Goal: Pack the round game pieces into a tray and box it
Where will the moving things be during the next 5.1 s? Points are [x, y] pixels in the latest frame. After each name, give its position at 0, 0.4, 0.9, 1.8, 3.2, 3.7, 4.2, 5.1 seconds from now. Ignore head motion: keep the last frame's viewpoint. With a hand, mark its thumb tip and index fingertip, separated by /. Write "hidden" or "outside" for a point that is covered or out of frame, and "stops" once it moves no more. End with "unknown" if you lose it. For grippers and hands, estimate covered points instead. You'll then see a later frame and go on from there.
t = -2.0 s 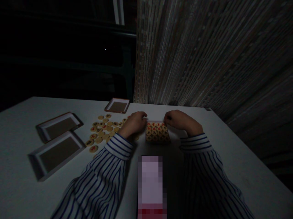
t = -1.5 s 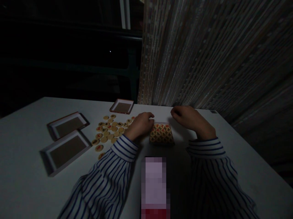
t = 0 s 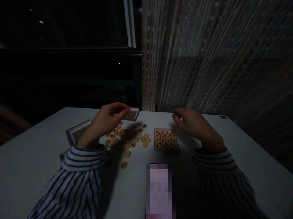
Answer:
left hand: [130, 110]/[130, 109] [129, 121]/[130, 122] [132, 145]/[134, 140] [134, 146]/[134, 143] [134, 143]/[135, 136] [137, 144]/[136, 137] [137, 141]/[137, 138] [138, 141]/[138, 136]
right hand: [175, 115]/[170, 113] [171, 117]/[168, 114] [152, 128]/[149, 126] [142, 142]/[144, 143] [141, 140]/[143, 141] [139, 140]/[137, 139] [141, 138]/[138, 139] [142, 137]/[138, 137]

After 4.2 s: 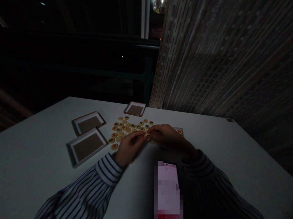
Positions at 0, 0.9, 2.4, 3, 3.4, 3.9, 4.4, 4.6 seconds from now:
round wooden game piece with black character: [146, 136] [147, 135] [146, 138] [146, 135] [149, 133] [161, 127] [173, 124] [174, 125]
round wooden game piece with black character: hidden hidden hidden hidden hidden [169, 127] [179, 125] [180, 125]
left hand: [147, 137]/[146, 134] [148, 137]/[147, 132] [148, 137]/[144, 136] [145, 135]/[145, 131] [147, 133]/[147, 130] [159, 128]/[159, 125] [163, 140]/[165, 136] [163, 144]/[167, 140]
right hand: [151, 135]/[148, 135] [152, 134]/[147, 134] [150, 137]/[146, 137] [151, 135]/[145, 134] [149, 138]/[146, 131] [163, 133]/[158, 126] [175, 128]/[171, 123] [176, 128]/[173, 124]

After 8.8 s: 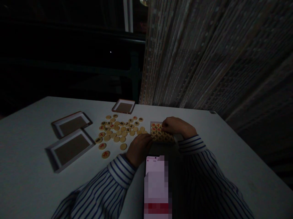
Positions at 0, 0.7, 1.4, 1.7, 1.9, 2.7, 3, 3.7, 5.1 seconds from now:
right hand: [164, 129]/[164, 129] [166, 130]/[163, 129] [166, 130]/[164, 129] [166, 130]/[163, 129] [167, 129]/[163, 128] [168, 129]/[165, 129] [167, 129]/[165, 129] [167, 129]/[163, 129] [169, 122]/[168, 124]

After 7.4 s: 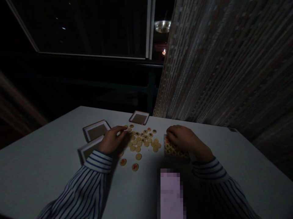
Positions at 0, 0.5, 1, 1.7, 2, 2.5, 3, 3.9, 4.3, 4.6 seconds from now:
round wooden game piece with black character: hidden hidden [125, 133] [125, 137] [124, 133] [128, 131] [133, 135] [156, 135] [160, 145] [163, 146]
round wooden game piece: hidden hidden hidden hidden hidden [141, 139] [151, 138] [167, 142] [175, 144] [178, 151]
left hand: [127, 131]/[128, 129] [124, 138]/[127, 137] [123, 139]/[126, 136] [125, 139]/[126, 136] [125, 135]/[126, 132] [128, 134]/[128, 129] [137, 137]/[134, 134] [162, 137]/[156, 132] [166, 148]/[161, 143] [167, 151]/[164, 143]
right hand: [169, 133]/[169, 136] [151, 137]/[149, 139] [134, 140]/[134, 140] [133, 140]/[132, 139] [137, 140]/[135, 139] [142, 138]/[140, 135] [153, 138]/[150, 135] [167, 132]/[162, 128] [176, 141]/[171, 138] [182, 154]/[178, 150]

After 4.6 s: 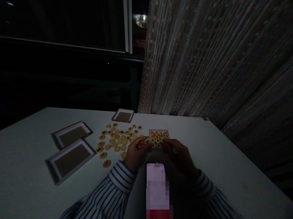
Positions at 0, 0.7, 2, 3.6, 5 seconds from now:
left hand: [152, 145]/[149, 138] [156, 149]/[151, 142] [155, 147]/[156, 143] unknown
right hand: [166, 146]/[161, 143] [161, 152]/[157, 146] [159, 154]/[155, 148] [168, 136]/[165, 129] [158, 137]/[156, 134]

